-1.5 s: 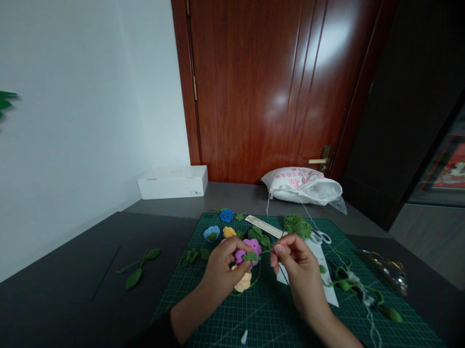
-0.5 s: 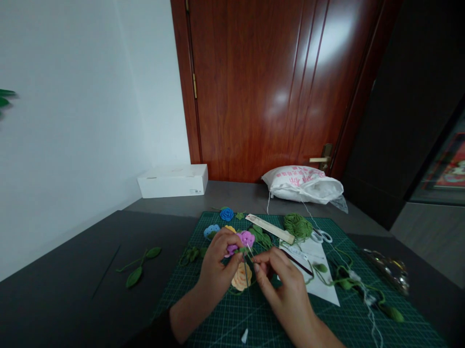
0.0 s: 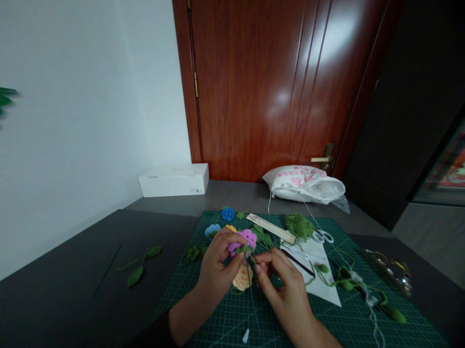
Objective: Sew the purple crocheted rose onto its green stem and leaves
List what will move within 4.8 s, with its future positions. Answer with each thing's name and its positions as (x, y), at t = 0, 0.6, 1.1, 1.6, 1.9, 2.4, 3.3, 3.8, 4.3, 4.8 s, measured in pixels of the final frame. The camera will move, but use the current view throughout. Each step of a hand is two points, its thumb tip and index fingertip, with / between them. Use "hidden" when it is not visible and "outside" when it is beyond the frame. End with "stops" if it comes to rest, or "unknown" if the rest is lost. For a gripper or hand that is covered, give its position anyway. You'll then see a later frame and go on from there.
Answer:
purple crocheted rose with green calyx and stem: (243, 242) (246, 245) (245, 244) (242, 243) (242, 242) (241, 243) (250, 252) (253, 252) (245, 242) (253, 249)
silver yarn needle: (252, 257) (253, 253) (250, 251) (247, 247) (247, 248) (250, 253) (257, 253) (256, 253) (254, 253) hidden
left hand: (242, 252)/(245, 248) (246, 249)/(245, 242) (244, 241)/(245, 241) (242, 241)/(243, 241) (242, 241)/(243, 242) (240, 240)/(241, 241) (252, 253)/(252, 251) (252, 258)/(255, 256) (244, 251)/(248, 251) (252, 258)/(259, 258)
right hand: (259, 266)/(254, 268) (260, 264)/(252, 262) (262, 267)/(251, 262) (262, 270)/(251, 265) (260, 274)/(250, 267) (254, 264)/(255, 264) (262, 261)/(263, 266) (265, 262)/(262, 265) (260, 261)/(263, 265) (263, 256)/(260, 253)

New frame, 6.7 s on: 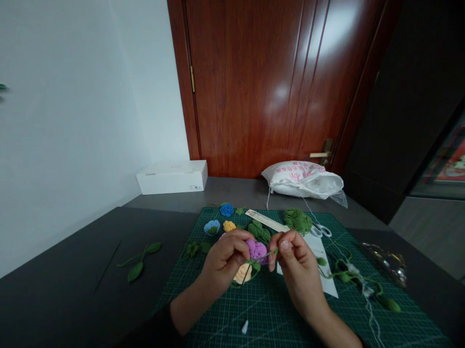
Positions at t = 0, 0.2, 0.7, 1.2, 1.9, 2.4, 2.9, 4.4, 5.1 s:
purple crocheted rose with green calyx and stem: (255, 254) (254, 252) (250, 249) (242, 239) (241, 237) (244, 238) (245, 239) (245, 240) (247, 243)
silver yarn needle: (279, 241) (277, 242) (262, 247) (254, 245) (252, 249) (252, 252) stops
left hand: (248, 254)/(249, 262) (253, 258)/(255, 253) (250, 249)/(247, 249) (240, 243)/(239, 243) (242, 243)/(240, 246) (242, 245)/(242, 247) (241, 250)/(245, 253) (240, 250)/(246, 252) (242, 246)/(237, 248)
right hand: (282, 239)/(281, 251) (282, 238)/(281, 247) (278, 241)/(281, 248) (264, 252)/(262, 253) (259, 258)/(255, 265) (258, 259)/(256, 268) (259, 268)/(254, 269) (263, 263)/(259, 266) (262, 254)/(258, 258)

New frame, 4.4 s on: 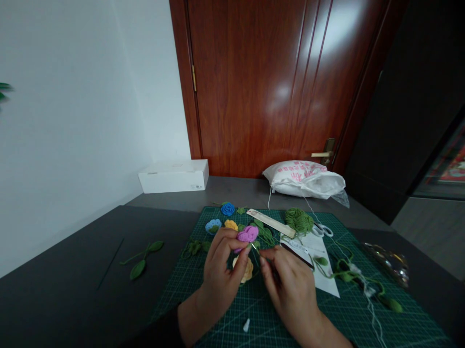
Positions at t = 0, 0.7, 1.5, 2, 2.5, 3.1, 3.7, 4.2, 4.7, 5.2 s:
purple crocheted rose with green calyx and stem: (247, 239) (249, 241) (250, 242) (251, 241) (252, 240) (253, 242) (254, 246) stops
left hand: (243, 249)/(248, 250) (244, 245)/(240, 246) (246, 248)/(251, 246) (246, 250)/(248, 252) (245, 250)/(251, 253) (248, 253)/(253, 255) (246, 254)/(250, 258) (250, 254)/(249, 258) (251, 254)/(249, 256) (250, 249)/(249, 252)
right hand: (265, 261)/(261, 264) (264, 252)/(260, 257) (265, 258)/(262, 266) (266, 258)/(262, 264) (270, 256)/(264, 259) (275, 251)/(269, 253) (273, 250)/(266, 258) (268, 250)/(266, 260) (267, 251)/(265, 262) (270, 249)/(262, 256)

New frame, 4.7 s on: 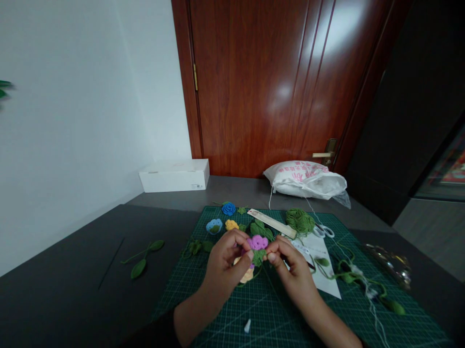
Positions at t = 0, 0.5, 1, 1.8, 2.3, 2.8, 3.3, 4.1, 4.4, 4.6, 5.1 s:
purple crocheted rose with green calyx and stem: (257, 248) (256, 248) (257, 250) (255, 249) (254, 251) (255, 250) (259, 252) (252, 248) (261, 266) (266, 271) (268, 279)
left hand: (253, 254)/(250, 256) (251, 249)/(251, 252) (254, 250)/(252, 253) (251, 249)/(249, 252) (250, 248)/(247, 253) (251, 249)/(248, 253) (257, 254)/(255, 252) (257, 256)/(252, 245) (265, 272)/(261, 255) (268, 280)/(264, 259) (273, 293)/(265, 269)
right hand: (268, 251)/(267, 262) (271, 249)/(264, 256) (269, 250)/(268, 261) (267, 254)/(265, 263) (268, 253)/(263, 261) (267, 253)/(265, 263) (264, 254)/(268, 251) (261, 253)/(258, 247) (261, 253)/(265, 256) (270, 241)/(270, 254) (281, 233)/(278, 250)

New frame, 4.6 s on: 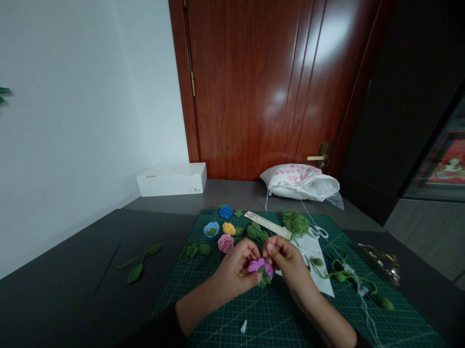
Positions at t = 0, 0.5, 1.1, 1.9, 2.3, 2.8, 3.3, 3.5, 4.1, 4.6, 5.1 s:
purple crocheted rose with green calyx and stem: (261, 271) (262, 278) (262, 283) (251, 261) (250, 260) (251, 257) (251, 259) (251, 257) (250, 255) (252, 247) (251, 232)
silver yarn needle: hidden (276, 247) (275, 240) (260, 251) (258, 251) (258, 251) (263, 249) (262, 248) hidden hidden hidden
left hand: (262, 279)/(258, 260) (267, 291)/(260, 269) (267, 292)/(260, 267) (258, 260)/(255, 253) (257, 260)/(252, 251) (254, 253)/(252, 253) (254, 257)/(253, 251) (253, 254)/(251, 248) (257, 265)/(254, 246) (255, 258)/(251, 237) (254, 242)/(256, 233)
right hand: (264, 242)/(265, 255) (274, 234)/(272, 250) (272, 239)/(270, 248) (262, 252)/(267, 257) (261, 255)/(266, 262) (260, 252)/(265, 260) (264, 247)/(267, 253) (261, 249)/(263, 250) (259, 251)/(260, 250) (257, 252)/(257, 256) (257, 235)/(255, 242)

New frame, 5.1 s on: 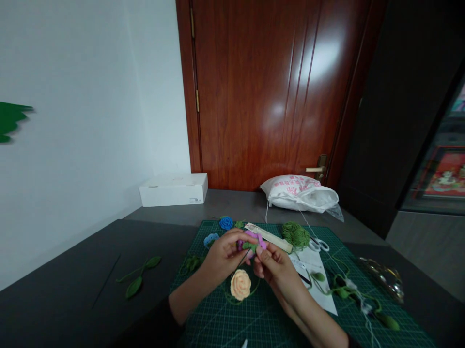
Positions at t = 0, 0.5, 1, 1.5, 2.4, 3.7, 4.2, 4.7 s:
purple crocheted rose with green calyx and stem: (252, 244) (246, 203) (245, 203) (244, 202) (243, 204) (239, 206) (243, 205) (245, 204)
dark-handled crochet hook: (304, 280) (304, 280) (304, 280) (304, 280) (304, 280) hidden (298, 219) (302, 227)
left hand: (255, 253)/(257, 245) (252, 211)/(244, 200) (248, 217)/(242, 204) (250, 217)/(251, 204) (247, 219)/(245, 201) (240, 219)/(242, 204) (247, 220)/(243, 202) (250, 217)/(242, 202)
right hand: (258, 247)/(256, 254) (260, 200)/(263, 204) (264, 203)/(266, 212) (267, 198)/(266, 210) (265, 200)/(265, 207) unknown

